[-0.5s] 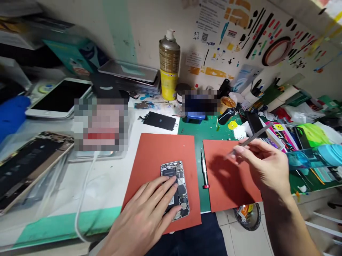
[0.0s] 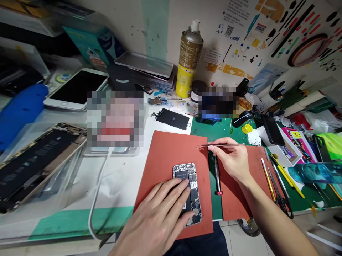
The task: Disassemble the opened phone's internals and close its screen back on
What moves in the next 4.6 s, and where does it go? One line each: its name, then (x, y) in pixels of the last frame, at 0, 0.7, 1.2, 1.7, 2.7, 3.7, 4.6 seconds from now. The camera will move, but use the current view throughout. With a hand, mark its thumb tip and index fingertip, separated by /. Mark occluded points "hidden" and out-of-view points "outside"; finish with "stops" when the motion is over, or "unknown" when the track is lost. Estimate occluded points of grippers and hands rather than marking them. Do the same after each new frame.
metal tweezers: (220, 145) (219, 146) (218, 146) (208, 157) (211, 156) stops
left hand: (191, 211)/(192, 191) (190, 210)/(192, 191) (191, 209)/(192, 190) (189, 194)/(189, 176) (187, 190)/(191, 171) stops
right hand: (211, 146)/(211, 146) (210, 147)/(210, 147) (209, 148)/(210, 149) (196, 161)/(195, 162) (198, 161)/(197, 162) stops

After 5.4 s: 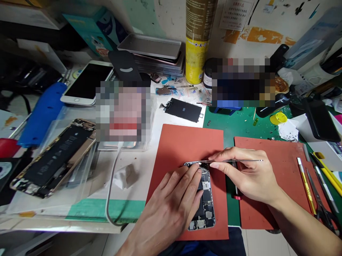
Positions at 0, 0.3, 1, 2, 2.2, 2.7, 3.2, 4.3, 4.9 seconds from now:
silver screwdriver with red cap: (236, 188) (236, 188) (236, 188) (239, 171) (264, 170) (246, 135) (224, 163) (207, 188) (206, 187)
metal tweezers: (230, 161) (228, 162) (306, 183) (269, 165) stops
left hand: (198, 190)/(201, 169) (199, 190)/(202, 169) (192, 193)/(201, 182) (173, 204)/(193, 197) (166, 203)/(192, 196) (172, 204)/(190, 197) (177, 197)/(179, 191) (174, 193)/(174, 201) (185, 204)/(177, 202)
right hand: (213, 164)/(211, 165) (212, 163)/(210, 164) (267, 180)/(273, 177) (247, 185)/(244, 192) (272, 181)/(271, 179) (248, 124)/(261, 126) (229, 155)/(235, 154) (209, 188)/(213, 188) (205, 188)/(208, 182)

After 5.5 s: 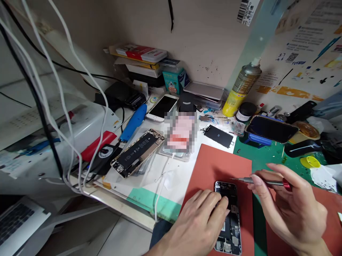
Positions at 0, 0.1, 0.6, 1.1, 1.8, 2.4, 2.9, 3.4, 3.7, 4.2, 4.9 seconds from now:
silver screwdriver with red cap: (262, 182) (263, 185) (259, 186) (255, 185) (251, 183) (250, 183) stops
left hand: (221, 213)/(228, 200) (220, 209)/(227, 196) (222, 206)/(227, 192) (224, 204)/(227, 188) (222, 202)/(225, 186) (222, 201)/(225, 186) (222, 201)/(224, 189) (219, 203)/(225, 187) (221, 202)/(225, 187) (219, 202)/(225, 186) (220, 202)/(225, 189)
right hand: (253, 185)/(267, 165) (254, 185)/(268, 166) (253, 184)/(258, 168) (249, 182)/(251, 171) (247, 178)/(248, 175) (246, 178)/(247, 175) (245, 183)/(243, 178) (241, 183)/(240, 177) (242, 181)/(241, 176) (242, 183)/(240, 179) (241, 182)/(240, 179)

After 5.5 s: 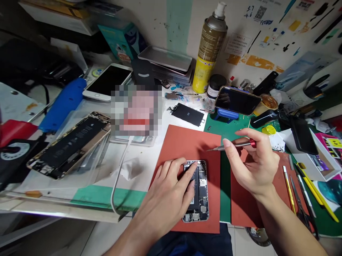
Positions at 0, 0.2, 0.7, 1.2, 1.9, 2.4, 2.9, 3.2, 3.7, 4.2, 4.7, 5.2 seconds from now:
silver screwdriver with red cap: (232, 146) (235, 147) (232, 146) (232, 136) (203, 161) (201, 163) (201, 166) (201, 167) (203, 164) (202, 164) (216, 155) (225, 244)
left hand: (189, 181)/(197, 164) (189, 181)/(197, 164) (190, 182)/(197, 165) (179, 191)/(178, 201) (177, 181)/(177, 181) (175, 180)/(175, 183) (175, 180)/(175, 185) (175, 180)/(175, 184) (177, 180)/(177, 182) (175, 179)/(177, 183) (178, 189)/(181, 181) (190, 233)/(196, 171)
right hand: (226, 144)/(235, 134) (227, 143)/(236, 135) (226, 143)/(235, 136) (229, 132)/(237, 129) (203, 158)/(208, 152) (202, 160)/(207, 153) (202, 165)/(206, 158) (200, 168)/(206, 161) (203, 164)/(208, 158) (202, 163)/(208, 158) (224, 157)/(231, 148) (239, 240)/(233, 224)

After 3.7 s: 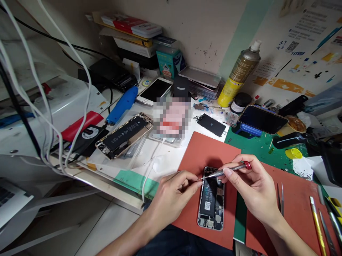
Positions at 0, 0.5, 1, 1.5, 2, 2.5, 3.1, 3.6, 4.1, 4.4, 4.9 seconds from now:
opened phone with exposed battery: (212, 198) (212, 198) (212, 198) (212, 195) (213, 198) (212, 210) stops
silver screwdriver with red cap: (227, 171) (226, 171) (242, 165) outside outside (231, 201) (222, 206) (222, 207) (220, 202) stops
left hand: (199, 181)/(198, 183) (198, 180)/(198, 184) (200, 190)/(203, 183) (205, 236)/(215, 178) (198, 194)/(217, 181) (196, 191)/(215, 185) (195, 195)/(214, 187) (197, 196)/(214, 187) (198, 195)/(213, 186) stops
right hand: (228, 171)/(233, 166) (227, 170)/(232, 166) (250, 167)/(256, 161) (258, 255)/(250, 241) outside/(262, 247) (236, 224)/(227, 235) (228, 241)/(213, 234) (227, 242)/(213, 235) (230, 234)/(219, 217) (221, 233)/(217, 216) (217, 234)/(212, 217)

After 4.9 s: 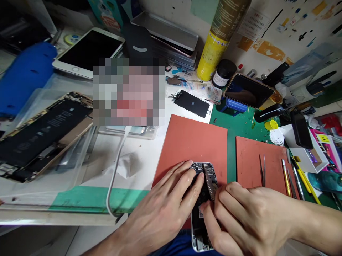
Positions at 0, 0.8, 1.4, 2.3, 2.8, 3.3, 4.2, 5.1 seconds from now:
opened phone with exposed battery: (205, 204) (204, 204) (204, 204) (205, 204) (205, 204) (205, 199) (203, 196) (203, 196)
silver screwdriver with red cap: (212, 191) (211, 188) (211, 189) (212, 189) (212, 190) (249, 182) (233, 167) (221, 169)
left hand: (190, 194)/(202, 176) (189, 194)/(202, 176) (190, 193)/(204, 176) (192, 194)/(204, 175) (192, 195)/(204, 176) (207, 219)/(202, 177) (210, 230)/(204, 185) (211, 232)/(203, 184)
right hand: (213, 229)/(206, 212) (212, 229)/(203, 210) (212, 227)/(207, 212) (211, 220)/(206, 211) (215, 219)/(213, 217) (246, 178)/(242, 183) (230, 166)/(233, 168) (221, 172)/(211, 174)

